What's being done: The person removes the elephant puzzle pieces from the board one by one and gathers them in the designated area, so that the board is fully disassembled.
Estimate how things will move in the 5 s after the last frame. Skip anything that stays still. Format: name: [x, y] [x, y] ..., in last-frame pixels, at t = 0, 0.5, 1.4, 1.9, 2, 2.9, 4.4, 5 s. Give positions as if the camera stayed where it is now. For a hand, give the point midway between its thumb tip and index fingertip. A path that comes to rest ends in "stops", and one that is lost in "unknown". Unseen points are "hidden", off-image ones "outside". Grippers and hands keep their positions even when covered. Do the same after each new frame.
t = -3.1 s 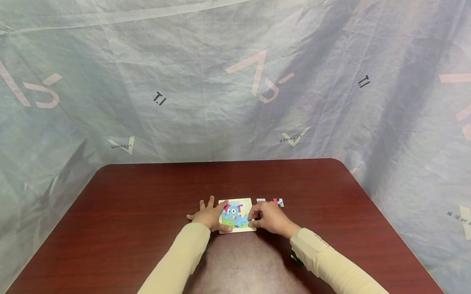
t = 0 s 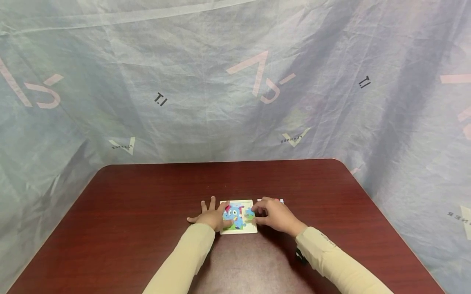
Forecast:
blue and green corner puzzle piece: [249, 215] [262, 210] [281, 204] [292, 203] [293, 203] [295, 203] hidden [296, 203]
right hand: [255, 217] [267, 212] [287, 206] [296, 204] [297, 204] [300, 204] [272, 209] [260, 210]

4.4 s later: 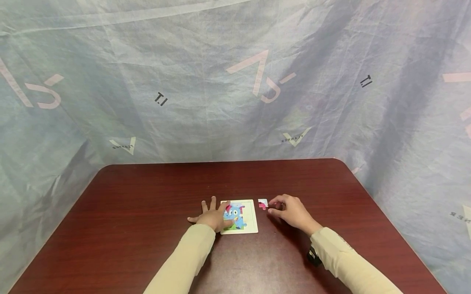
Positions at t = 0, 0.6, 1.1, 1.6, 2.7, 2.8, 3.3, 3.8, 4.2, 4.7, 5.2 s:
right hand: [272, 209] [260, 210] [252, 210] [246, 211] [245, 210] [245, 210] [248, 207] [244, 204] [244, 205] [245, 205] [248, 205]

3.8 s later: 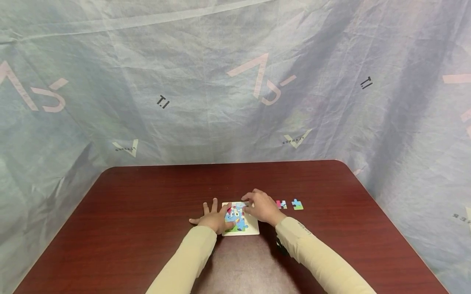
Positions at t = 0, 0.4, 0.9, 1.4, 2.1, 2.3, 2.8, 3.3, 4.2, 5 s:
light blue edge puzzle piece with pink tips: [240, 206] [240, 205] [241, 205] [244, 205] [253, 208] [255, 208] [261, 212] [265, 217] [267, 220] [266, 222]
right hand: [246, 206] [245, 206] [246, 206] [249, 207] [258, 209] [261, 209] [266, 213] [269, 217] [273, 221] [267, 215]

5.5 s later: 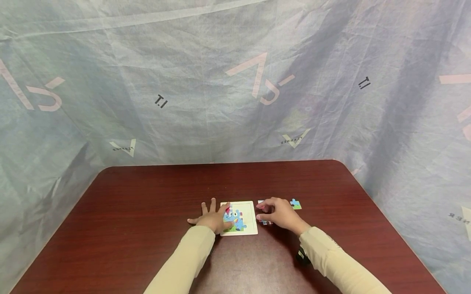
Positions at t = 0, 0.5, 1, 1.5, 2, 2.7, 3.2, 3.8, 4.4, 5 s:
right hand: [260, 213] [254, 213] [248, 216] [243, 218] [242, 219] [243, 219] stops

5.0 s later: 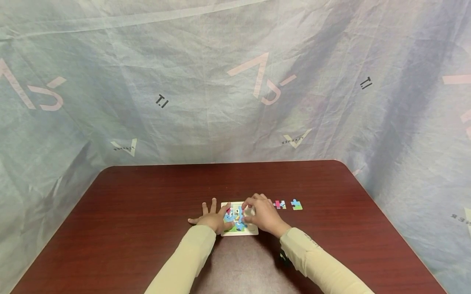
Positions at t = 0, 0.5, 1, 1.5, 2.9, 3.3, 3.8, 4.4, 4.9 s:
blue puzzle piece with elephant eye: [240, 215] [242, 215] [247, 215] [253, 215] [270, 213] [277, 213] [282, 214] [285, 218] [285, 219]
right hand: [245, 216] [247, 216] [252, 216] [258, 215] [275, 215] [282, 213] [286, 215] [289, 219] [289, 221]

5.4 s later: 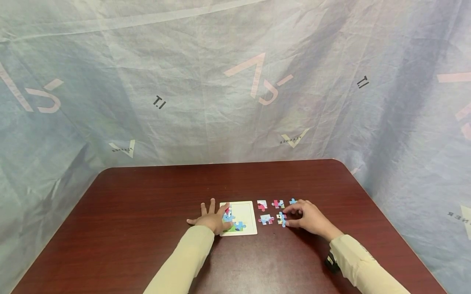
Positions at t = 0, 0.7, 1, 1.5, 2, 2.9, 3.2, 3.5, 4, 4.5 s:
right hand: [286, 218] [278, 215] [274, 215] [266, 216] [258, 218] [247, 225] [242, 227] stops

